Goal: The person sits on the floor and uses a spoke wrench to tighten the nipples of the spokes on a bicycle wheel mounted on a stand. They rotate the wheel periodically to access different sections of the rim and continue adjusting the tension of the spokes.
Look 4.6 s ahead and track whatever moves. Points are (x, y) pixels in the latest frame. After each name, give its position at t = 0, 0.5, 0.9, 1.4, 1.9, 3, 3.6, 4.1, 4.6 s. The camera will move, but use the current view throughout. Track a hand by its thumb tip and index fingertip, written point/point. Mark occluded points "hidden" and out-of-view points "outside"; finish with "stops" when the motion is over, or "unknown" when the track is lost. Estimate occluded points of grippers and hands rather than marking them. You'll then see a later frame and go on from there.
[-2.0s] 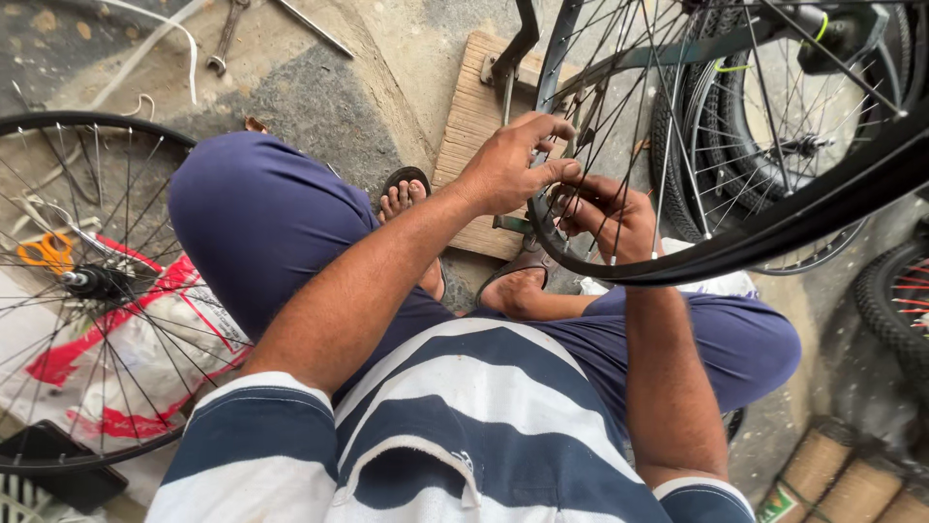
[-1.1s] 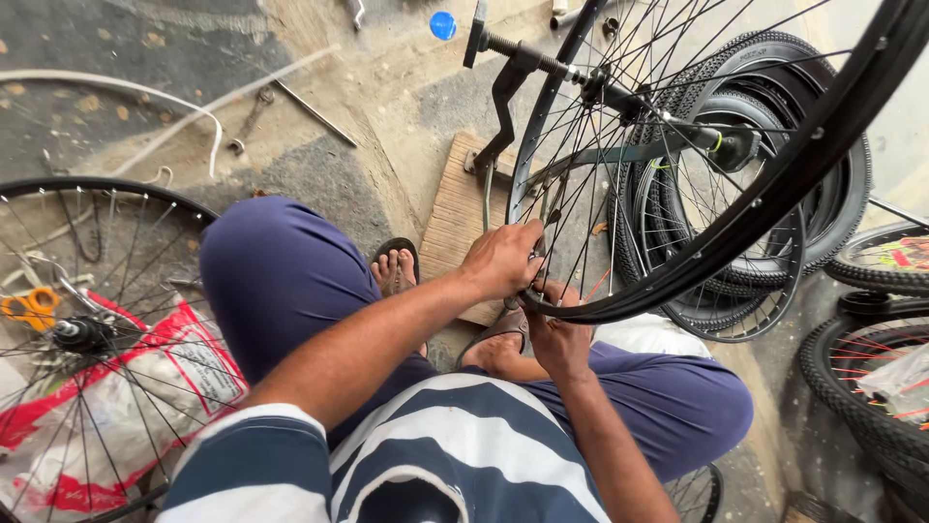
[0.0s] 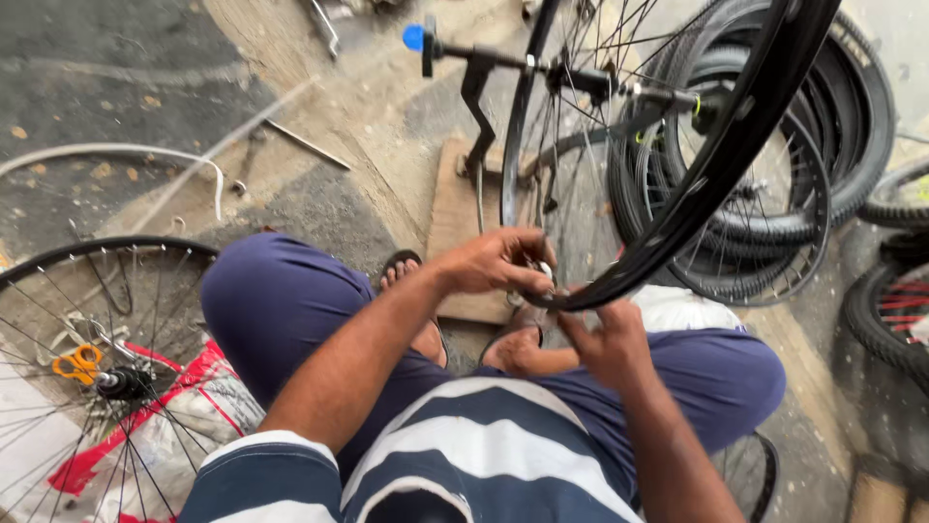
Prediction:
black spoked bicycle wheel without tire: (639, 94) (645, 98) (640, 102) (646, 92) (647, 63) (652, 106) (631, 132) (636, 116) (622, 92)
small round metal spoke wrench: (541, 272) (531, 255) (551, 246) (541, 255) hidden (547, 275) (538, 256) (537, 258) (536, 268)
left hand: (551, 286)/(557, 270) (530, 259)/(520, 216) (547, 226)/(535, 221) (551, 227)/(546, 218) (558, 248)/(540, 232) (544, 282)/(544, 263) (533, 220)/(534, 221) (537, 258)/(533, 244) (532, 269)/(550, 264)
right hand: (565, 317)/(567, 298) (540, 254)/(538, 244) (553, 238)/(554, 226) (547, 258)/(545, 247) (541, 280)/(551, 264) (559, 278)/(557, 255) (544, 262)/(545, 238) (540, 276)/(547, 254) (542, 300)/(546, 294)

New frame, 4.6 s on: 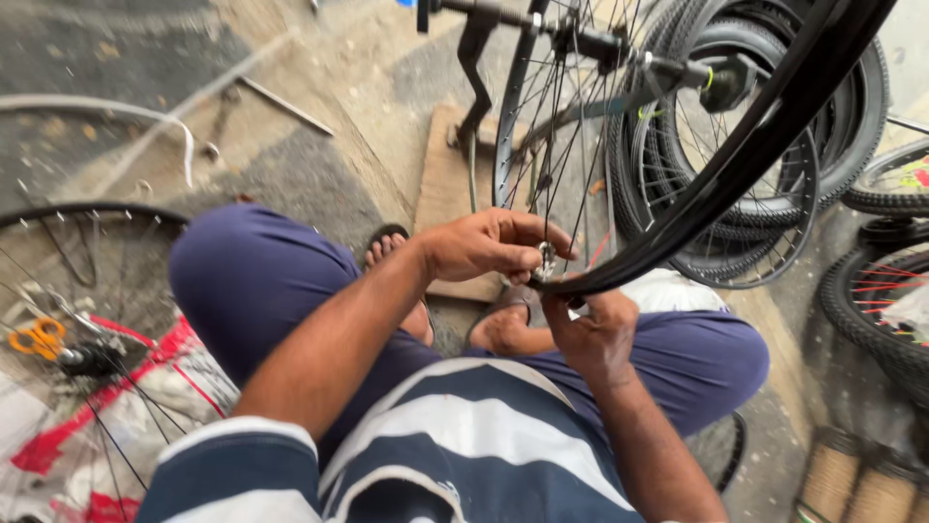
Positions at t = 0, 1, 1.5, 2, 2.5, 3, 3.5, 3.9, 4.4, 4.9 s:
black spoked bicycle wheel without tire: (646, 73) (643, 106) (651, 72) (646, 77) (622, 82) (614, 69) (583, 75) (609, 84) (587, 159) (610, 165)
small round metal spoke wrench: (544, 260) (534, 250) (529, 235) (536, 260) (529, 278) (534, 275) (504, 251) (522, 243) (544, 233) (566, 222)
left hand: (541, 261)/(559, 256) (529, 251)/(541, 236) (541, 239)/(532, 226) (551, 274)/(539, 249) (533, 274)/(543, 266) (531, 280)/(559, 258) (507, 262)/(514, 237) (581, 257)/(577, 242) (509, 304)/(514, 279) (530, 318)/(527, 293)
right hand: (549, 293)/(554, 287) (552, 293)/(560, 286) (537, 284)/(543, 277) (552, 304)/(558, 289) (558, 314)/(564, 307) (551, 314)/(559, 306) (523, 265)/(518, 247) (505, 254)/(507, 243) (565, 231)/(570, 224) (555, 231)/(571, 217)

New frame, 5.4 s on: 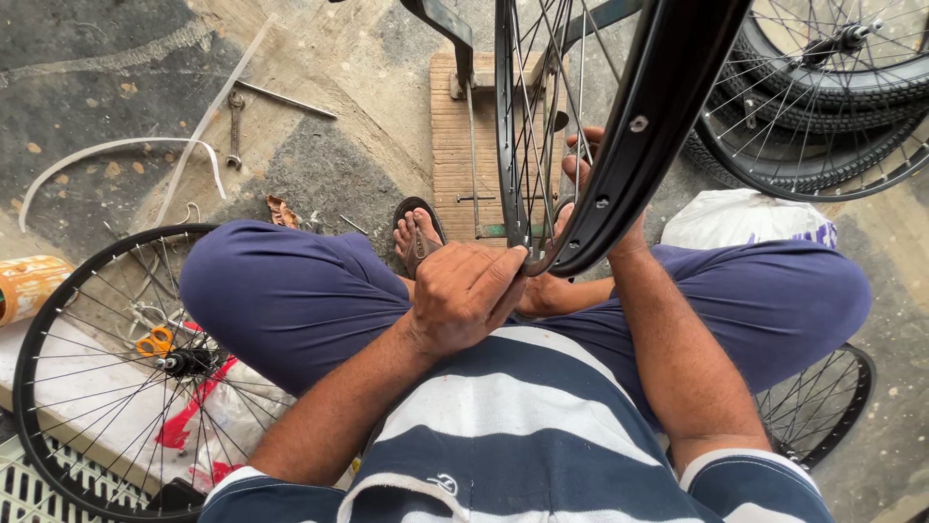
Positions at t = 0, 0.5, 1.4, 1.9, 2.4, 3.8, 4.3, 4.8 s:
black spoked bicycle wheel without tire: (602, 73) outside outside outside outside outside outside outside
small round metal spoke wrench: (585, 151) (550, 192) (548, 184) (548, 190) (546, 186) (544, 223) (551, 199) (578, 154)
left hand: (524, 273)/(519, 249) (510, 134)/(515, 128) (539, 159)/(545, 147) (544, 157)/(549, 145) (547, 156)/(552, 142) (525, 237)/(573, 193) (542, 198)/(545, 169) (547, 167)/(544, 160)
right hand: (570, 165)/(585, 137) (550, 206)/(550, 171) (552, 193)/(556, 177) (551, 189)/(555, 168) (561, 190)/(558, 177) (579, 257)/(577, 246) (561, 199)/(554, 170) (588, 151)/(585, 131)

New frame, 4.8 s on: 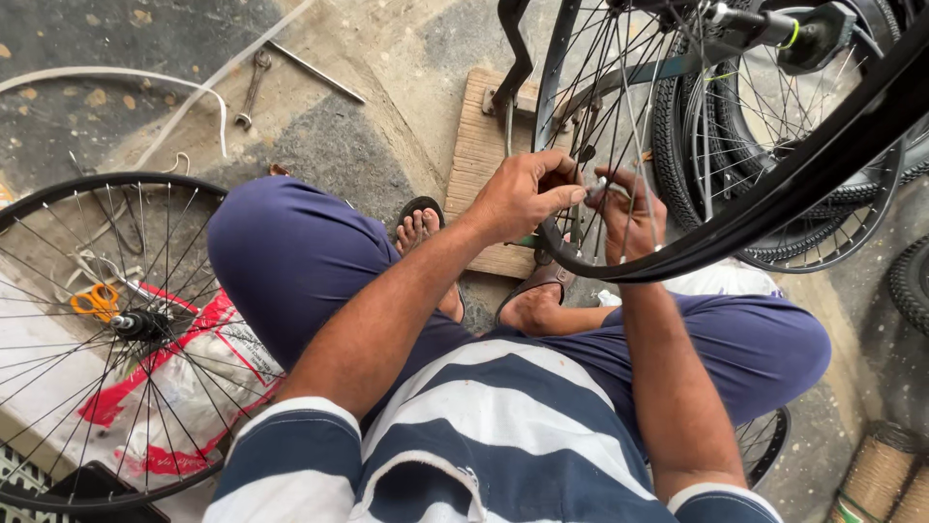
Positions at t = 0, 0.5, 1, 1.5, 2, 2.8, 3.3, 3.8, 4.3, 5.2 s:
black spoked bicycle wheel without tire: (697, 65) (703, 78) (705, 73) (680, 97) (660, 115) (665, 125) (696, 98) (716, 85) stops
small round metal spoke wrench: (594, 192) (560, 214) (571, 231) (559, 212) (598, 214) (588, 212) (577, 216) (570, 226) (579, 247) (595, 242)
left hand: (582, 193)/(577, 187) (574, 188)/(567, 182) (579, 216)/(557, 201) (576, 185)/(559, 183) (544, 272)/(557, 239) (544, 271)/(549, 243) (569, 162)/(570, 152) (589, 179)/(581, 176) (584, 221)/(573, 193) (600, 244)/(626, 214)
right hand: (603, 190)/(603, 173) (568, 215)/(574, 208) (577, 248)/(573, 238) (564, 205)/(563, 194) (591, 231)/(609, 217) (592, 215)/(597, 210) (584, 219)/(587, 198) (576, 217)/(573, 206) (565, 261)/(581, 248) (608, 280)/(611, 268)

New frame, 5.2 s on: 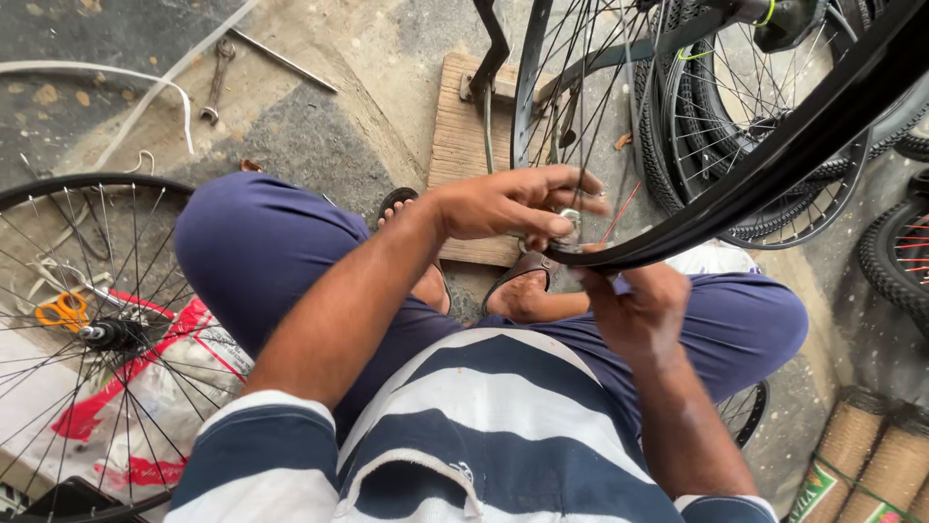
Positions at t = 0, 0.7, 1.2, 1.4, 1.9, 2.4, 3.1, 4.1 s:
black spoked bicycle wheel without tire: (682, 58) (692, 55) (687, 62) (689, 57) (686, 14) outside (689, 31) (675, 54)
small round metal spoke wrench: (568, 225) (558, 216) (547, 201) (547, 203) (556, 222) (572, 221) (575, 216) (549, 206)
left hand: (571, 227)/(598, 196) (556, 159)/(559, 143) (560, 174)/(561, 163) (553, 200)/(551, 183) (556, 221)/(573, 217) (568, 213)/(592, 209) (563, 214)/(593, 211) (556, 210)/(568, 192)
right hand: (582, 263)/(584, 251) (562, 229)/(561, 201) (543, 216)/(549, 186) (564, 214)/(560, 190) (573, 268)/(574, 253) (579, 264)/(583, 255) (571, 248)/(579, 243) (576, 252)/(588, 250)

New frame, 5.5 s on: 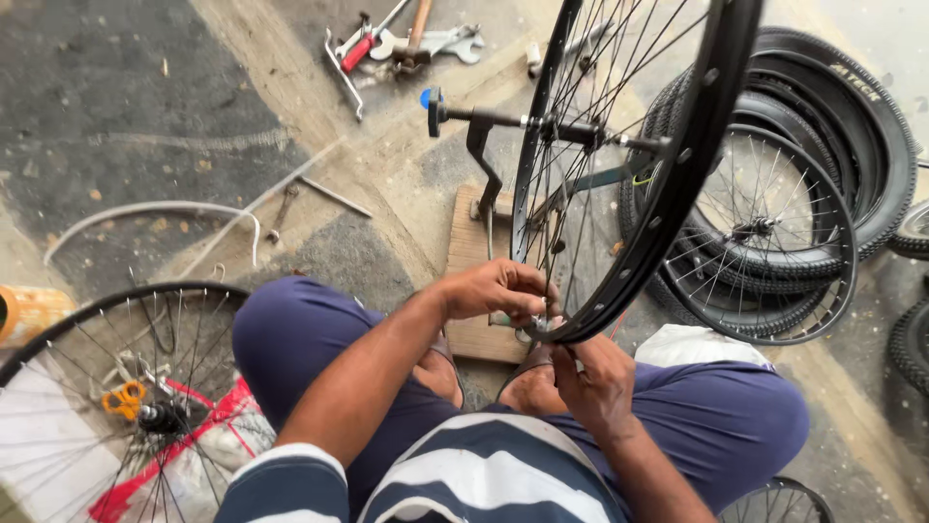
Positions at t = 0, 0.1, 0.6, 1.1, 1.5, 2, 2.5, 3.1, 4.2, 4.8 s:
black spoked bicycle wheel without tire: (617, 139) (611, 156) (584, 150) (588, 215) (602, 218) (611, 228) (610, 229) (601, 187) (615, 207) (610, 233)
small round metal spoke wrench: (547, 315) (535, 318) (524, 315) (527, 303) (516, 287) (511, 292) (521, 287) (515, 285) (553, 276) (568, 286)
left hand: (544, 316)/(545, 307) (557, 323)/(534, 300) (529, 322)/(537, 300) (506, 305)/(503, 290) (516, 347)/(518, 322) (515, 345)/(517, 323) (511, 344)/(515, 320) (513, 353)/(517, 326) (563, 356)/(550, 329) (512, 345)/(513, 321)
right hand: (557, 350)/(556, 342) (545, 348)/(548, 342) (555, 354)/(548, 340) (514, 295)/(523, 272) (522, 294)/(516, 279) (510, 300)/(513, 285) (508, 305)/(526, 292) (518, 294)/(520, 279) (553, 280)/(567, 270) (566, 291)/(581, 283)

